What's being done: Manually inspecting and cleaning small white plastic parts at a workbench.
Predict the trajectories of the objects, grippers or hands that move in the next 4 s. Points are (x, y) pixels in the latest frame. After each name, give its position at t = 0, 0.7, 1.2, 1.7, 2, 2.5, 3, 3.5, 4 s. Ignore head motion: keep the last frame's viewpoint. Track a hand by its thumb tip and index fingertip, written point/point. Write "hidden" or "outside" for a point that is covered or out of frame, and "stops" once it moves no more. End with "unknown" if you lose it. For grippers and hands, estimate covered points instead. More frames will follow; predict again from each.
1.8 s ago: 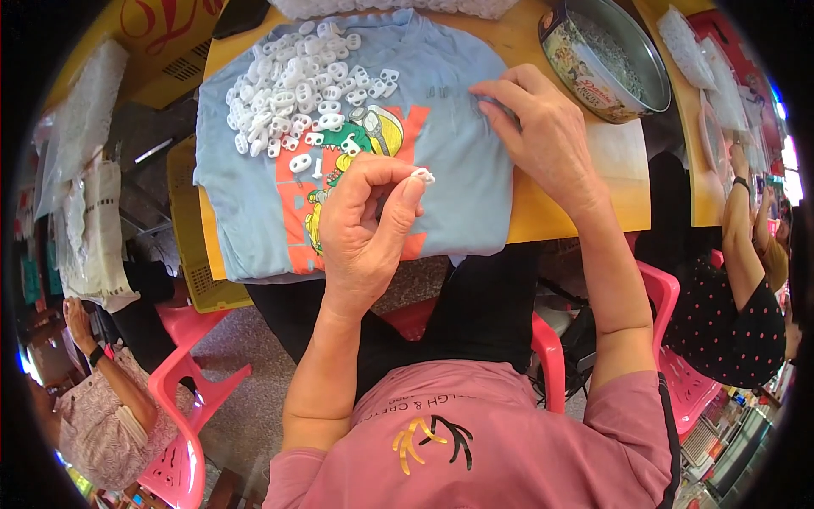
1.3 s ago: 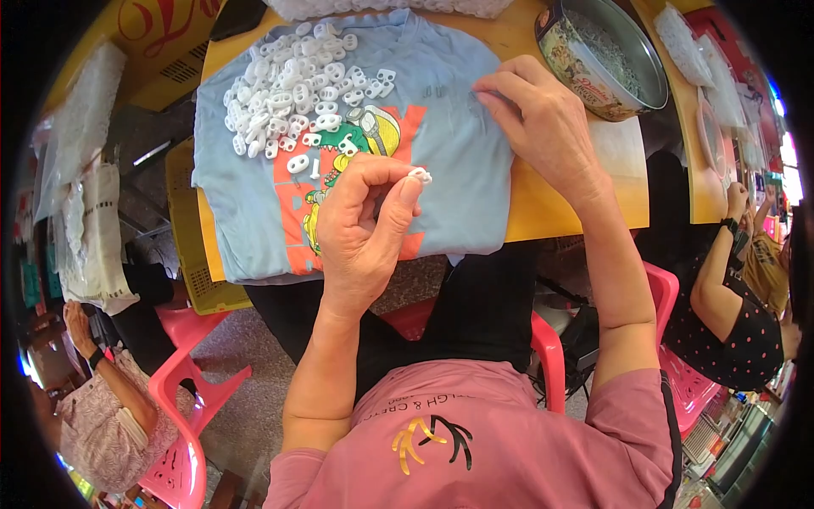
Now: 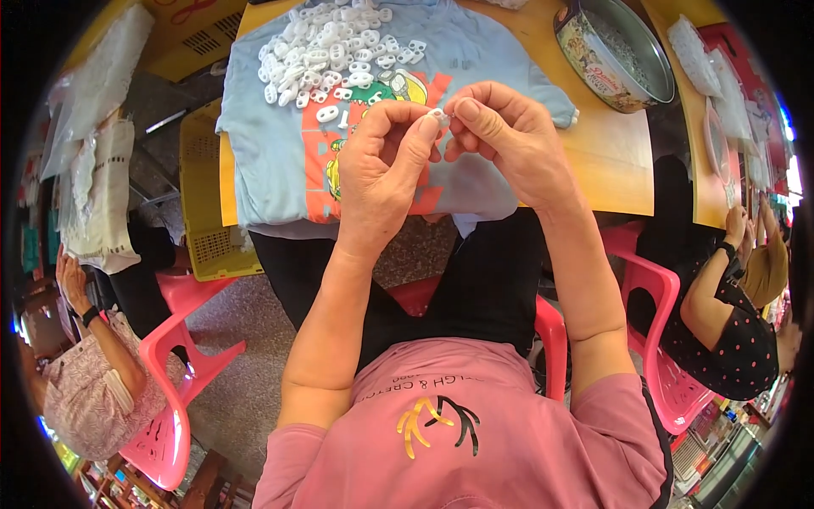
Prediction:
small white plastic cord-lock insert: (438, 116) (437, 115) (438, 114) (437, 112) (429, 110) (426, 104) (430, 110) (433, 109) (430, 114)
left hand: (434, 122)/(434, 117) (434, 123)/(429, 121) (436, 122)/(430, 119) (435, 119)/(429, 118) (430, 115)/(425, 120) (422, 108)/(417, 111) (428, 112)/(426, 117) (427, 111)/(430, 125) (422, 115)/(429, 128)
right hand: (462, 101)/(448, 110) (458, 98)/(451, 108) (456, 97)/(447, 108) (452, 101)/(448, 108) (439, 99)/(440, 106) (444, 92)/(437, 97) (450, 107)/(455, 102) (452, 103)/(456, 109) (441, 112)/(450, 117)

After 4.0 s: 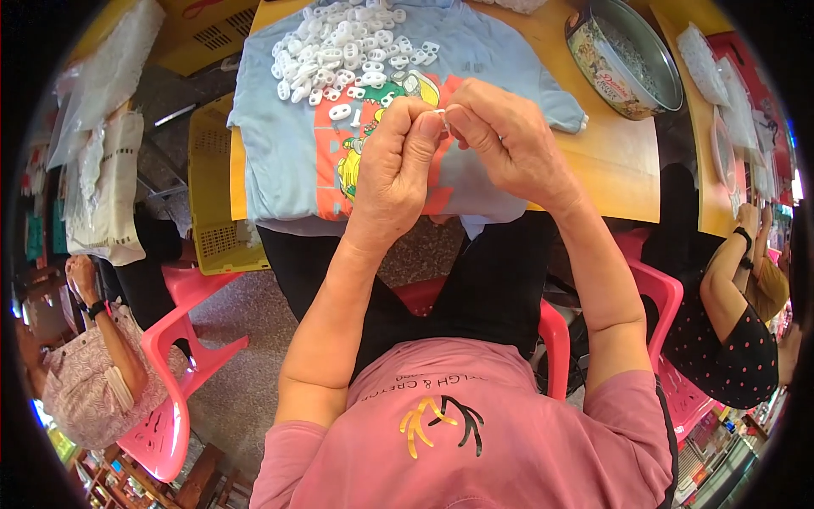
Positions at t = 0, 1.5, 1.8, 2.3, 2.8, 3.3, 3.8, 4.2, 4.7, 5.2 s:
small white plastic cord-lock insert: (441, 116) (437, 118) (431, 113) (436, 112) (433, 116) (449, 134) (418, 118) (423, 113) (428, 118) (429, 118)
white oval two-hole cord-lock shell: (340, 112) (340, 112) (340, 112) (340, 112) (340, 112) (339, 113) (436, 63) (454, 98) (448, 97) (446, 101)
left hand: (434, 116)/(440, 129) (433, 121)/(437, 133) (421, 111)/(432, 126) (424, 110)/(435, 127) (427, 117)/(431, 135) (437, 133)/(440, 144) (405, 117)/(419, 127) (408, 111)/(419, 124) (416, 110)/(428, 119) (417, 109)/(426, 122)
right hand: (453, 114)/(462, 119) (448, 123)/(456, 129) (447, 109)/(451, 125) (449, 105)/(450, 119) (447, 102)/(448, 114) (352, 109)/(342, 100) (455, 58)/(433, 48) (478, 96)/(453, 84) (470, 94)/(448, 82) (463, 102)/(448, 84)

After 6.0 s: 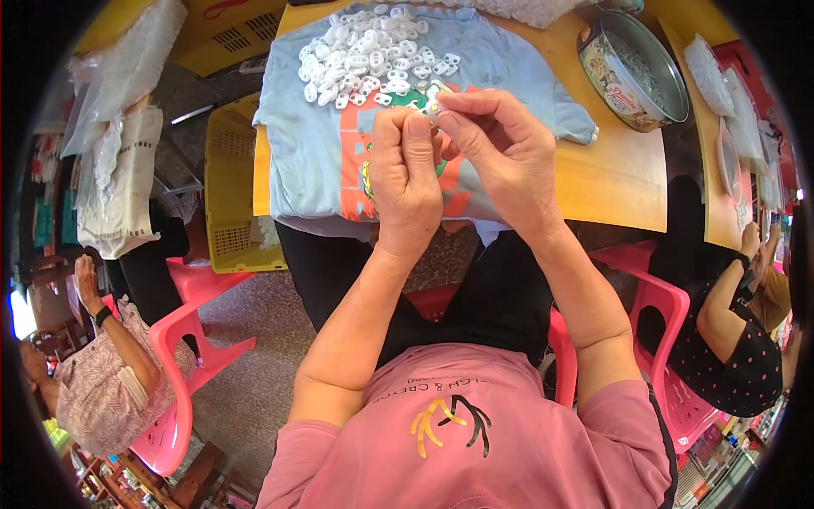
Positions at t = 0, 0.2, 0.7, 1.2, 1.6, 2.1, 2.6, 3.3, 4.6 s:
small white plastic cord-lock insert: (427, 117) (415, 112) (427, 117) (420, 139) hidden hidden hidden hidden hidden
white oval two-hole cord-lock shell: (435, 106) (423, 105) (434, 110) (423, 131) (428, 143) (314, 46) hidden hidden hidden
small white plastic cord-lock insert: (383, 98) (383, 98) (383, 98) (383, 98) (383, 98) (383, 98) (383, 98) (436, 68) (486, 134)
left hand: (420, 119)/(430, 129) (411, 115)/(422, 125) (408, 125)/(422, 114) (421, 152)/(450, 79) (433, 158)/(457, 107) (441, 110)/(455, 86) (482, 158)/(507, 154) (453, 127)/(451, 112) (481, 143)/(478, 137)
right hand: (449, 122)/(443, 101) (441, 119)/(436, 99) (458, 108)/(440, 94) (439, 134)/(415, 118) (445, 145)/(419, 130) (358, 31)/(350, 21) (397, 83)/(392, 74) (448, 66)/(441, 67) (501, 141)/(492, 115)

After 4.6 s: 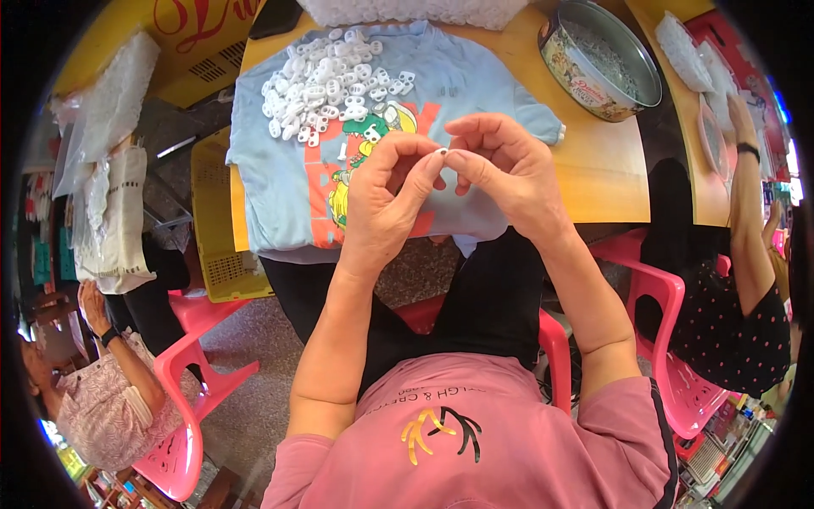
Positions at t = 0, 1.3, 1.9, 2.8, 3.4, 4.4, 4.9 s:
small white plastic cord-lock insert: (443, 151) (428, 150) (427, 147) (430, 147) (427, 146) (420, 135) (421, 142)
tiny metal spring: hidden hidden (448, 135) (439, 148) hidden hidden (434, 145)
left hand: (439, 161)/(437, 154) (424, 156)/(421, 149) (421, 151)/(419, 145) (428, 152)/(425, 146) (427, 152)/(424, 151) (412, 141)/(412, 135) (416, 144)/(419, 146)
right hand: (458, 157)/(448, 131) (490, 109)/(491, 107) (462, 132)/(448, 125) (445, 130)/(441, 143) (441, 140)/(447, 139) (435, 146)/(431, 139) (445, 131)/(448, 134)

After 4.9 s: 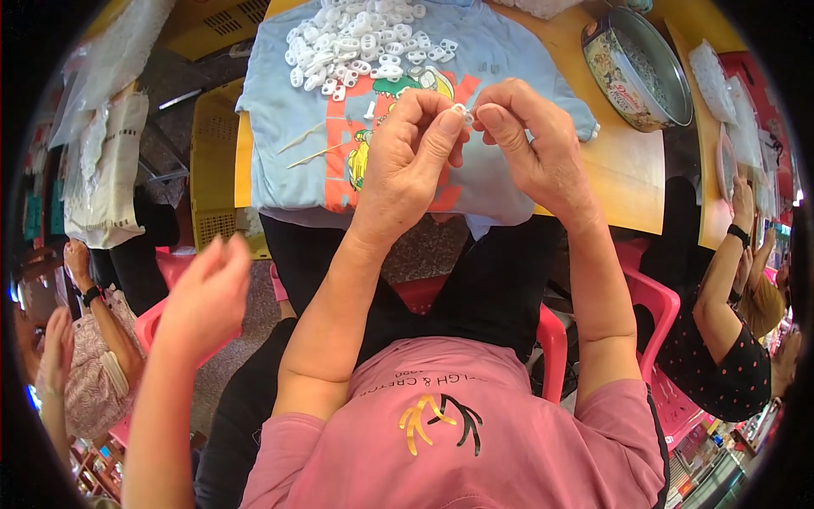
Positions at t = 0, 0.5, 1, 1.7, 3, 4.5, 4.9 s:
left hand: (455, 114)/(456, 117) (461, 122)/(459, 127) (459, 117)/(457, 123) (463, 125)/(458, 129) (500, 150)/(503, 130) (501, 153)/(491, 144) (493, 150)/(485, 146)
right hand: (488, 106)/(487, 110) (478, 115)/(487, 116) (476, 115)/(481, 114) (479, 120)/(486, 117) (333, 144)/(335, 133) outside outside

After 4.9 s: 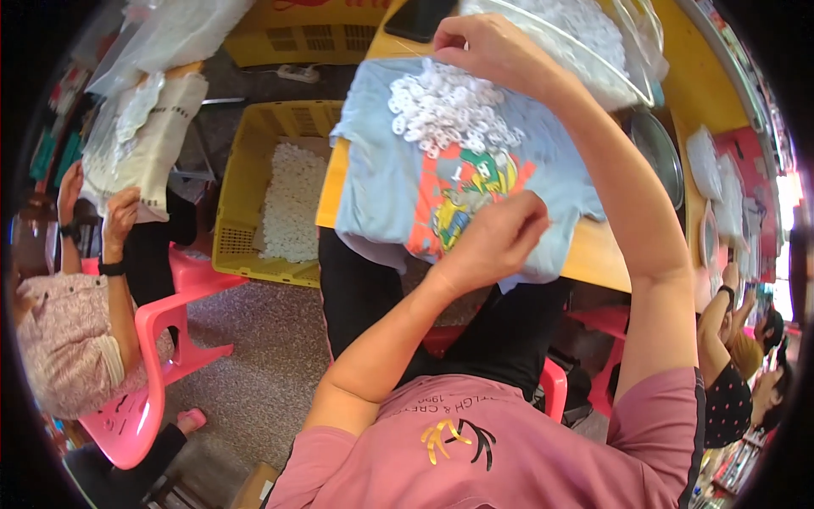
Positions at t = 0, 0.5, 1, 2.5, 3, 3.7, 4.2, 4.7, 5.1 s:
small white plastic cord-lock insert: hidden (547, 224) (528, 196) (520, 191) (526, 196) stops
white oval two-hole cord-lock shell: hidden (469, 141) (525, 155) (538, 191) (545, 189) (549, 189) (543, 188) (541, 195) (540, 196)
left hand: (544, 226)/(538, 221) (542, 227)/(535, 222) (525, 201)/(524, 199) (515, 189)/(517, 186) (522, 196)/(523, 193) (523, 198)/(525, 192) (524, 196)/(526, 193) (529, 202)/(528, 200) (530, 202)/(527, 201)
right hand: (447, 54)/(450, 48) (483, 146)/(480, 133) (532, 160)/(518, 155) (550, 197)/(538, 177) (553, 196)/(544, 173) (554, 195)/(548, 176) (559, 195)/(546, 182) (556, 199)/(545, 185) (550, 201)/(545, 186)

